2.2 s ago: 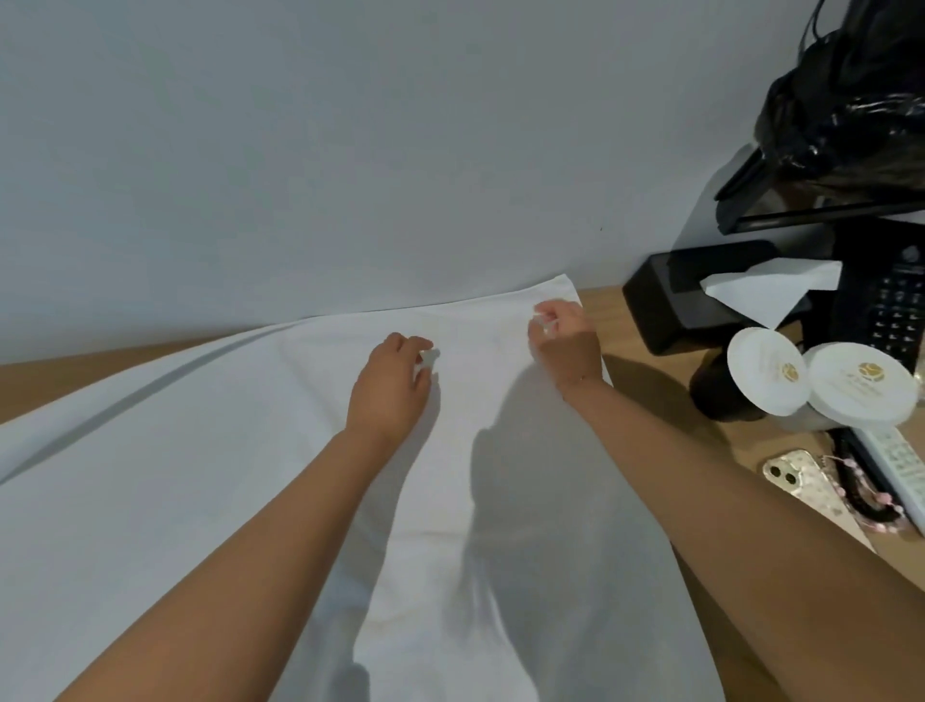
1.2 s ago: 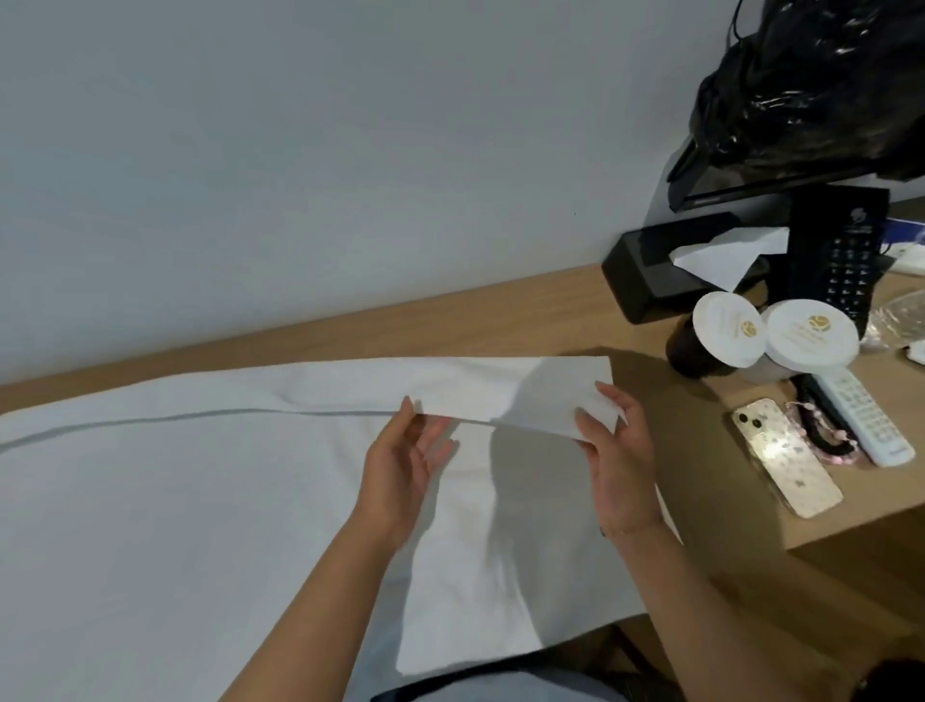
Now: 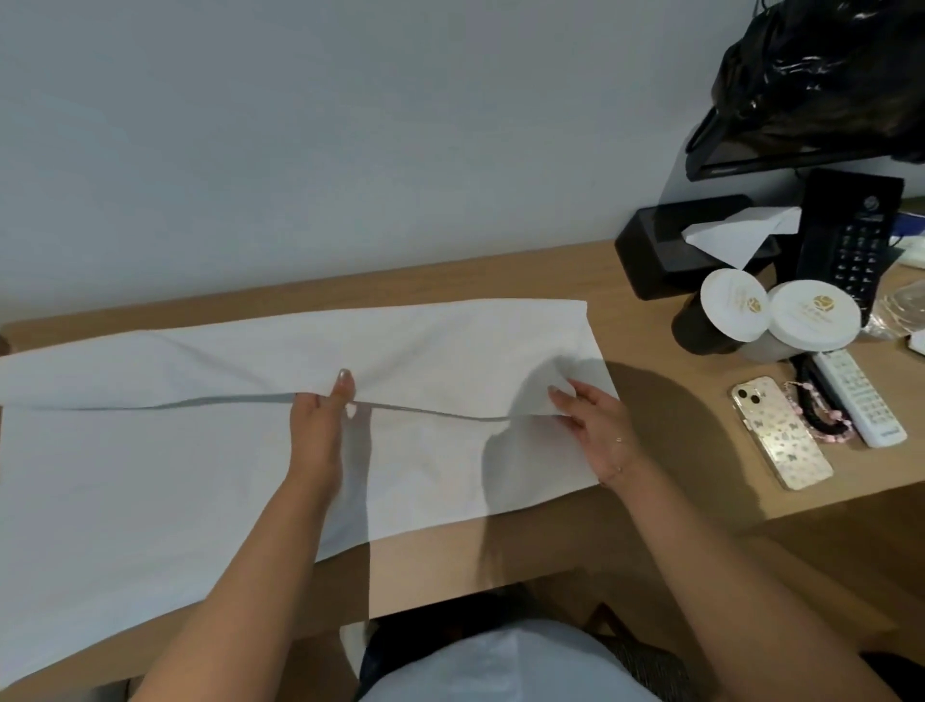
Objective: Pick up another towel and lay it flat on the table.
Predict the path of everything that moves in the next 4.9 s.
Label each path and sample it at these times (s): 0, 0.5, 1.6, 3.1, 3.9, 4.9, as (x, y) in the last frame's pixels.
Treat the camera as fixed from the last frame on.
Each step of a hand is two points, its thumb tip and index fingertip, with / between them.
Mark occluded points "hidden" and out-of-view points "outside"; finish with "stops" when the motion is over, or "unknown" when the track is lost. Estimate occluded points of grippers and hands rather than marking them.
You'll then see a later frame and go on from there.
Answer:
white towel: (275, 449) (303, 463) (302, 469) (293, 468) (310, 459) (291, 464)
left hand: (345, 368)/(346, 396) (416, 487)/(427, 505) (421, 511)/(412, 531) (459, 542)/(472, 545) (437, 420)/(411, 385) (410, 420)/(396, 377)
right hand: (550, 394)/(553, 383) (603, 439)/(620, 419) (629, 457)/(638, 432) (611, 431)/(616, 389) (556, 381)/(572, 341) (501, 380)/(513, 340)

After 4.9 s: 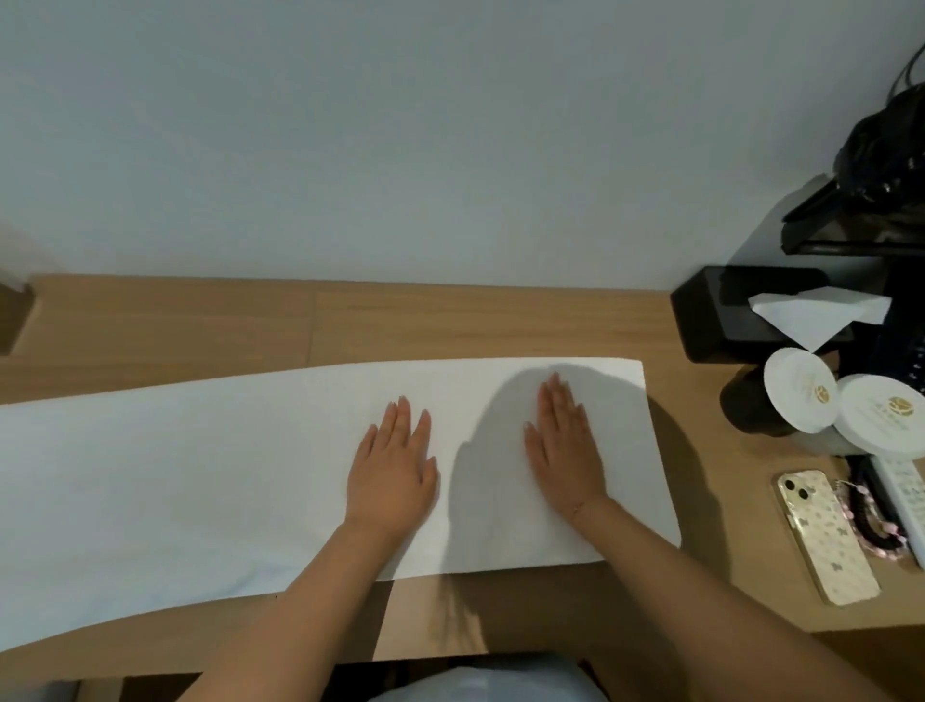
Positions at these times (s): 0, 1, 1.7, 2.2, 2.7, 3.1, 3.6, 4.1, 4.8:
white towel: (296, 478) (290, 488) (274, 489) (305, 476) (254, 502) (266, 496) (281, 497) (299, 484) (313, 482)
left hand: (430, 453)/(420, 400) (50, 591)/(35, 548) (19, 469)/(20, 456) (71, 404)/(65, 408) outside outside outside (204, 523)/(197, 467) (332, 461)/(324, 416)
right hand: (532, 425)/(550, 382) (137, 561)/(159, 518) (201, 409)/(198, 429) (204, 420)/(204, 439) (138, 550)/(178, 501) (171, 571)/(183, 508) (221, 528)/(241, 471) (288, 489)/(311, 437) (415, 461)/(436, 413)

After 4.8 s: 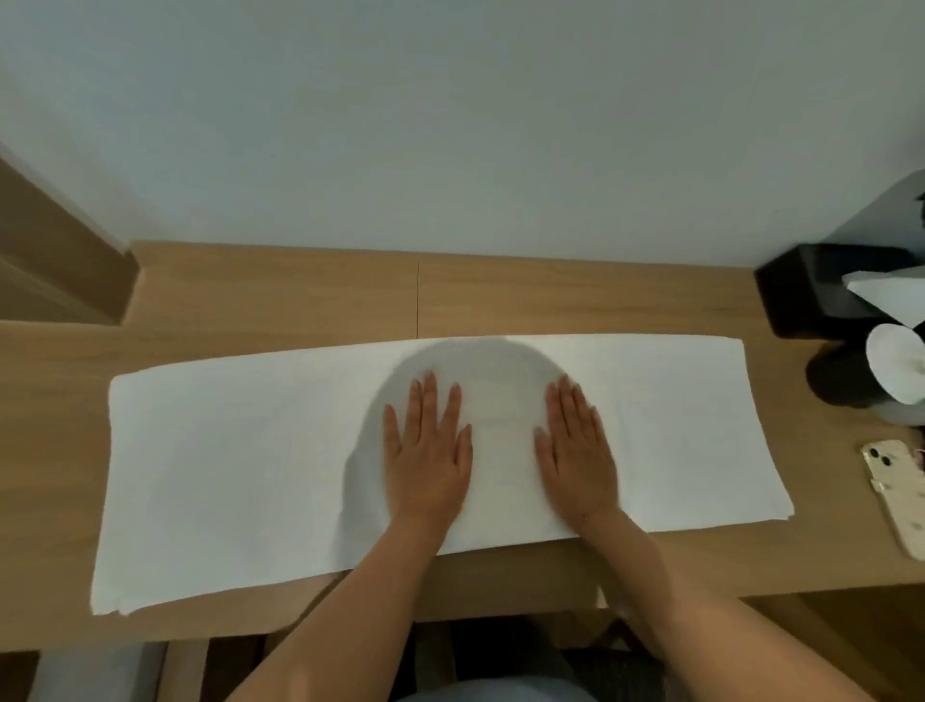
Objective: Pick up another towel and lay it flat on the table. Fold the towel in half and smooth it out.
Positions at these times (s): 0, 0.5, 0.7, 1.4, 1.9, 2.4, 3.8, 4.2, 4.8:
white towel: (441, 449) (444, 441) (439, 443) (459, 435) (485, 404) (574, 466) (277, 463) (305, 461) (310, 459)
left hand: (460, 429)/(446, 386) (502, 431)/(501, 381) (574, 425)/(562, 381) (587, 420)/(563, 379) (736, 365)/(721, 331) (787, 355)/(761, 333) (109, 355)/(124, 340) (147, 440)/(124, 439) (153, 485)/(166, 487)
right hand: (542, 430)/(556, 384) (656, 401)/(666, 363) (639, 388)/(645, 347) (737, 457)/(749, 418) (754, 487)/(777, 501) (792, 484)/(789, 487) (104, 560)/(135, 558) (128, 566)/(149, 555) (381, 414)/(394, 368)

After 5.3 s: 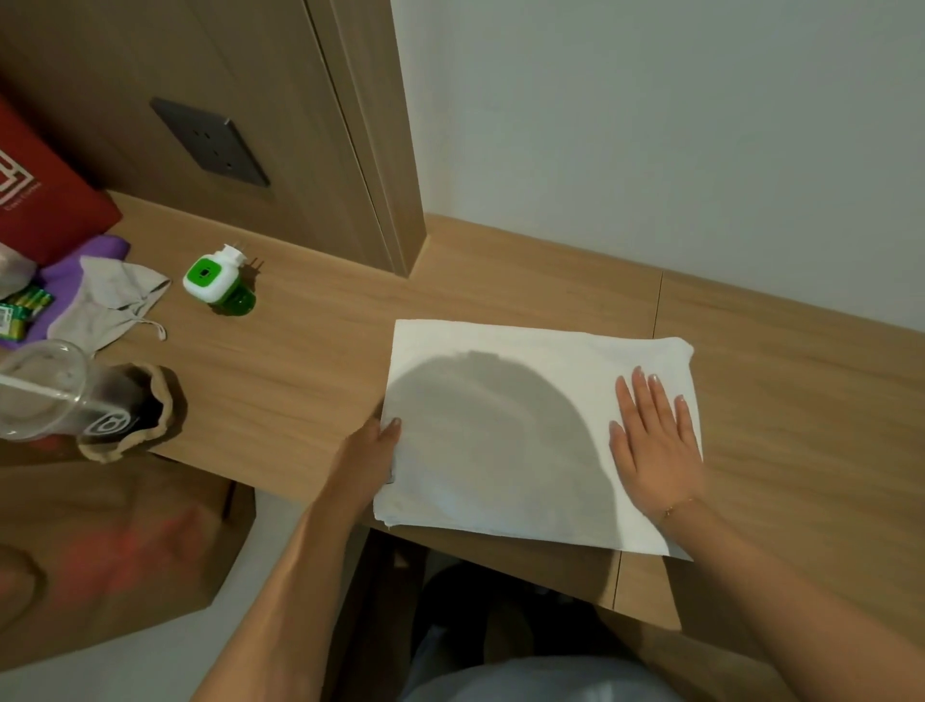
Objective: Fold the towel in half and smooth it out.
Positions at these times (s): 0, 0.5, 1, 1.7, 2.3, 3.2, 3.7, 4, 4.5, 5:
white towel: (538, 434) (536, 435) (535, 436) (537, 404) (543, 408) (546, 407) (540, 416) (551, 411) (557, 414) (576, 425)
left hand: (398, 416)/(399, 416) (395, 445)/(382, 450) (513, 402)/(500, 358) (621, 386)/(590, 346) (642, 437)/(623, 392) (675, 447)/(637, 396) (665, 463)/(628, 408) (532, 435)/(511, 394) (429, 389)/(394, 357) (468, 331)/(453, 329)
right hand: (621, 424)/(628, 379) (620, 423)/(628, 379) (596, 391)/(601, 351) (723, 367)/(705, 350) (700, 402)/(693, 413) (697, 393)/(718, 392) (720, 425)/(718, 391) (567, 481)/(581, 436) (573, 482)/(587, 435) (638, 419)/(624, 405)

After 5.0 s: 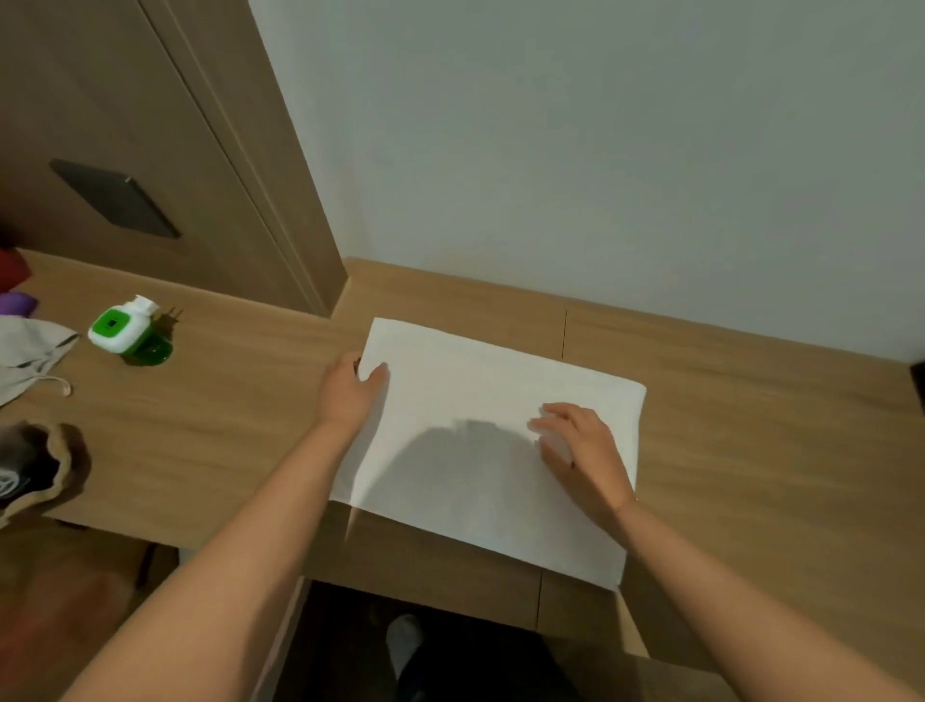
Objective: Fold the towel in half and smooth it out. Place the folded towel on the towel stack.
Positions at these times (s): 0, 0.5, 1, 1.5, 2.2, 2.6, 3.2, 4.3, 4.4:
white towel: (491, 446) (497, 443) (475, 433) outside outside hidden hidden hidden hidden
left hand: (385, 364)/(372, 364) (384, 329)/(380, 361) (385, 333)/(386, 324) outside unknown
right hand: (545, 435)/(534, 423) (487, 362)/(489, 342) (426, 339)/(424, 337) outside unknown

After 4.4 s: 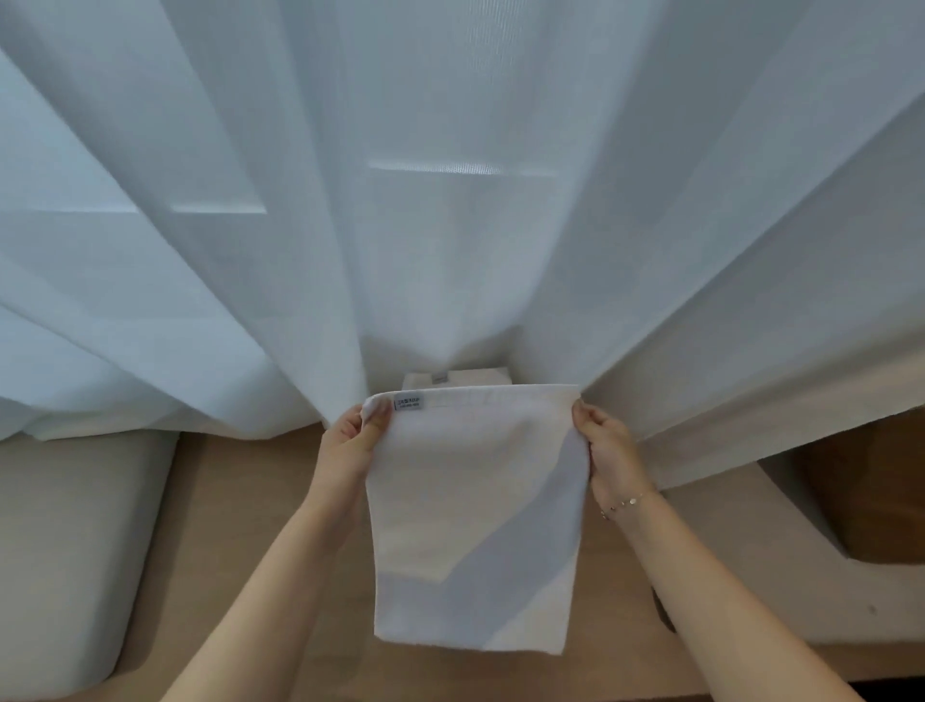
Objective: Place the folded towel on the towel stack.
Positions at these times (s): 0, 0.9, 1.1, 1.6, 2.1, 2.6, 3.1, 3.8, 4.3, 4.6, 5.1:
white towel: (474, 517) (459, 485) (461, 494) (457, 486) (462, 492) (460, 501) (462, 504) (468, 504) (459, 498) (462, 507) (464, 513)
left hand: (391, 397)/(405, 416) (400, 397)/(402, 397) (401, 407)/(399, 413) (413, 543)/(405, 539) (405, 538)/(404, 533) (397, 555)/(396, 548) (402, 570)/(399, 567) (404, 565)/(413, 577) (385, 563)/(391, 565) (419, 584)/(419, 578) (412, 587)/(404, 588)
right hand: (570, 403)/(556, 409) (500, 389)/(499, 386) (503, 398)/(504, 399) (518, 537)/(521, 532) (527, 527)/(527, 529) (523, 530)/(525, 528) (523, 543)/(532, 535) (541, 533)/(542, 534) (523, 541)/(528, 546) (517, 563)/(517, 562) (534, 563)/(529, 553)

